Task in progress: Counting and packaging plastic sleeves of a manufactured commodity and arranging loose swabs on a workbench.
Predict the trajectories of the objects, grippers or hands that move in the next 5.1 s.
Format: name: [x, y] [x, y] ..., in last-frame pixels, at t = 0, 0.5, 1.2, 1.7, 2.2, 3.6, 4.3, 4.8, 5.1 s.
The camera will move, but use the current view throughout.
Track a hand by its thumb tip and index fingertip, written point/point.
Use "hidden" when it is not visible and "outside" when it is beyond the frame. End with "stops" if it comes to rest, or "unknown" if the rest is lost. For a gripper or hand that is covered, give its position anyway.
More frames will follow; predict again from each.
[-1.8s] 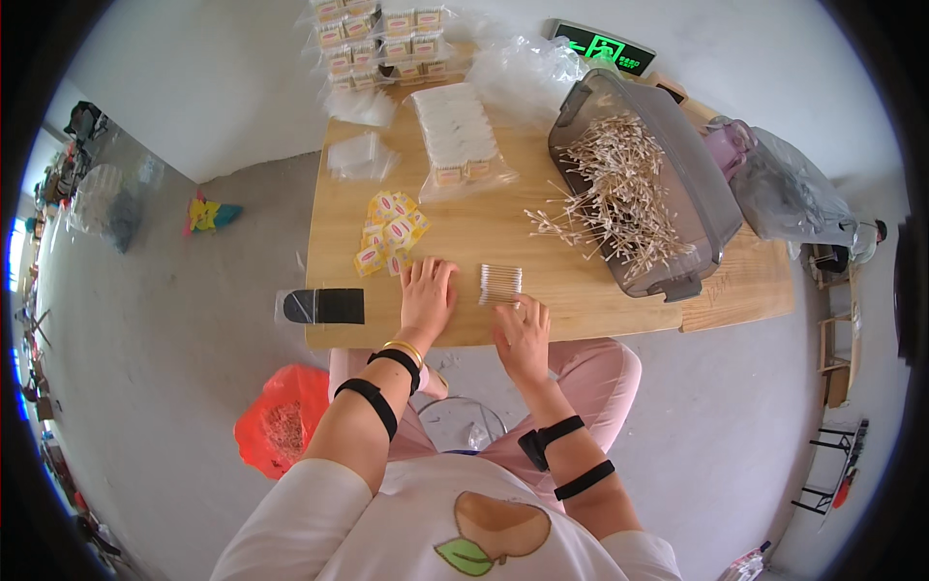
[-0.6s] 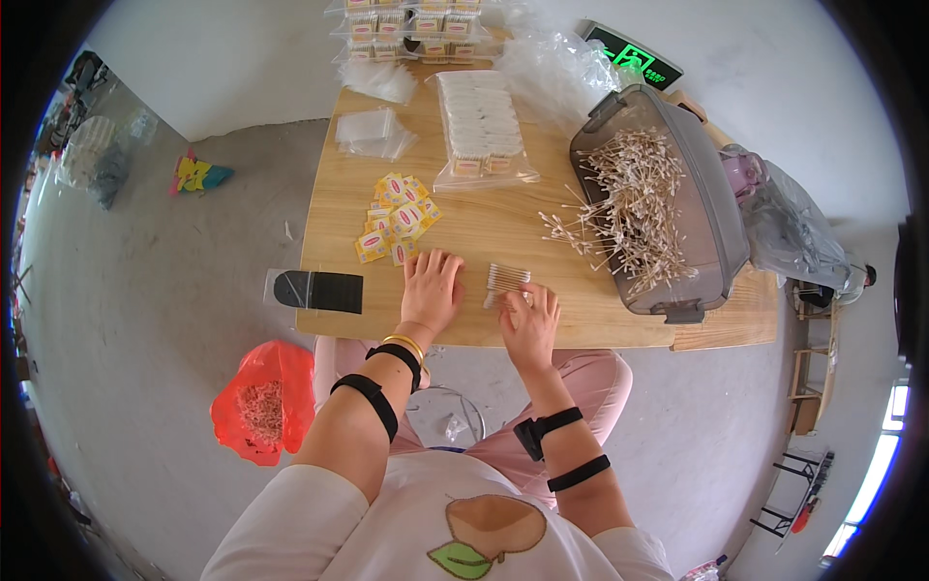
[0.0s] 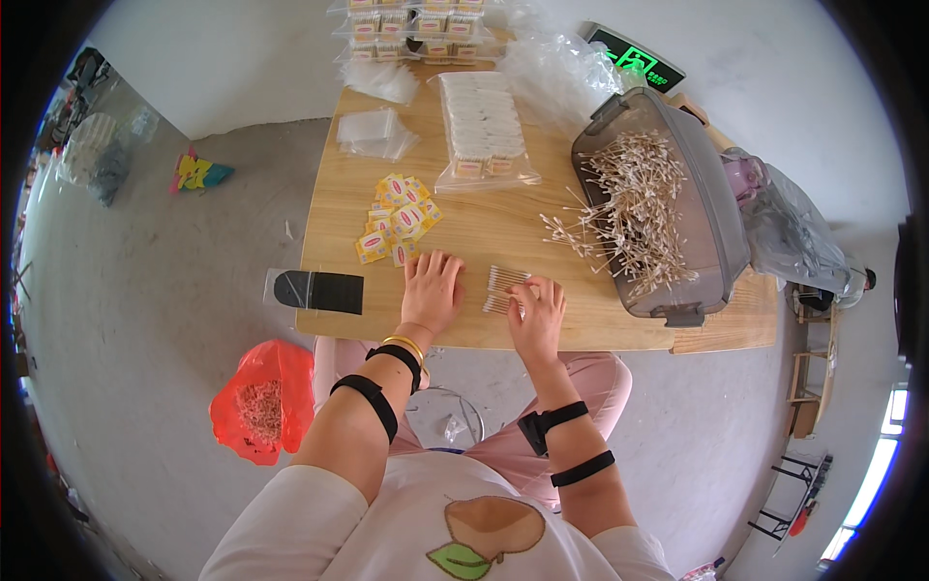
row of cotton swabs: [505, 289] [504, 290] [505, 295] [502, 298] [504, 302] [423, 291] hidden hidden hidden
yellow paper label: hidden hidden hidden hidden hidden [370, 241] [372, 247] [388, 277] [381, 271]
pair of cotton swabs: hidden hidden [509, 270] [511, 270] [516, 253] stops
left hand: [454, 283]/[460, 270] [455, 283]/[460, 270] [456, 284]/[460, 270] [455, 283]/[459, 270] [455, 283]/[459, 270] [370, 246]/[359, 232] [371, 247]/[365, 241] [389, 271]/[379, 268] [386, 280]/[379, 274]
right hand: [514, 303]/[511, 291] [511, 303]/[510, 293] [515, 296]/[513, 282] [517, 291]/[514, 281] [525, 284]/[526, 262] [411, 312]/[442, 266] unknown

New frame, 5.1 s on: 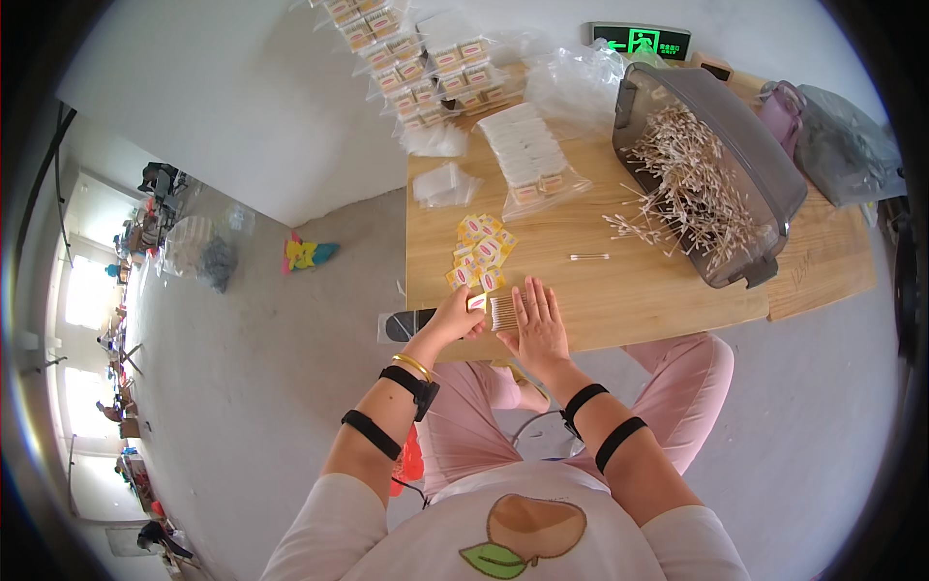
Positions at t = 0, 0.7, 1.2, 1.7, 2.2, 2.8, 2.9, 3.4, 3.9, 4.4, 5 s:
row of cotton swabs: hidden hidden [507, 315] [509, 312] [452, 321] [433, 323] [428, 323] [426, 324] [404, 326] stops
yellow paper label: [478, 302] [499, 305] [499, 306] [500, 310] [443, 321] [431, 321] [429, 321] [420, 321] [398, 323] stops
pair of cotton swabs: [589, 257] [589, 257] [589, 257] [589, 257] [589, 257] [589, 257] [589, 257] [589, 257] [589, 257] [589, 257] [560, 299]
left hand: [483, 308]/[477, 305] [502, 310]/[489, 298] [505, 309]/[492, 298] [485, 306]/[474, 297] [425, 333]/[416, 331] [423, 328]/[417, 333] [422, 328]/[417, 333] [418, 327]/[401, 318] [424, 327]/[416, 322] [389, 330]/[369, 324] [561, 332]/[552, 291]

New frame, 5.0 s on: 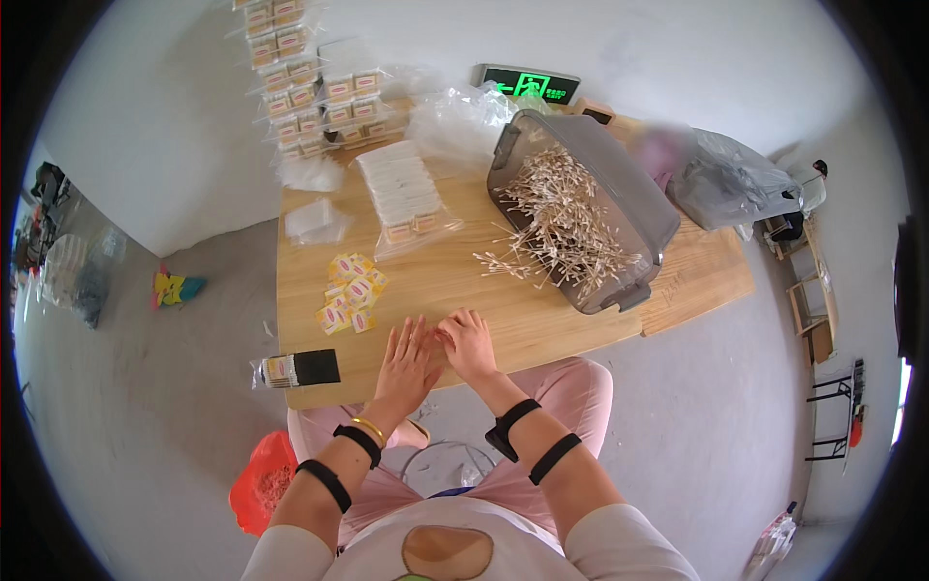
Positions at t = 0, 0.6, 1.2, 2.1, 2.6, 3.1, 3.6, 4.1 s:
wooden cotton swab: hidden [480, 280] [452, 329] stops
wooden cotton swab: hidden hidden hidden [473, 302] [493, 315] [450, 332] stops
right hand: [448, 331]/[448, 327] [487, 282]/[488, 279] [468, 334]/[469, 330] [485, 307]/[490, 305] [506, 323]/[508, 316] [459, 314]/[467, 306] [503, 293]/[511, 291] [506, 290]/[509, 294]

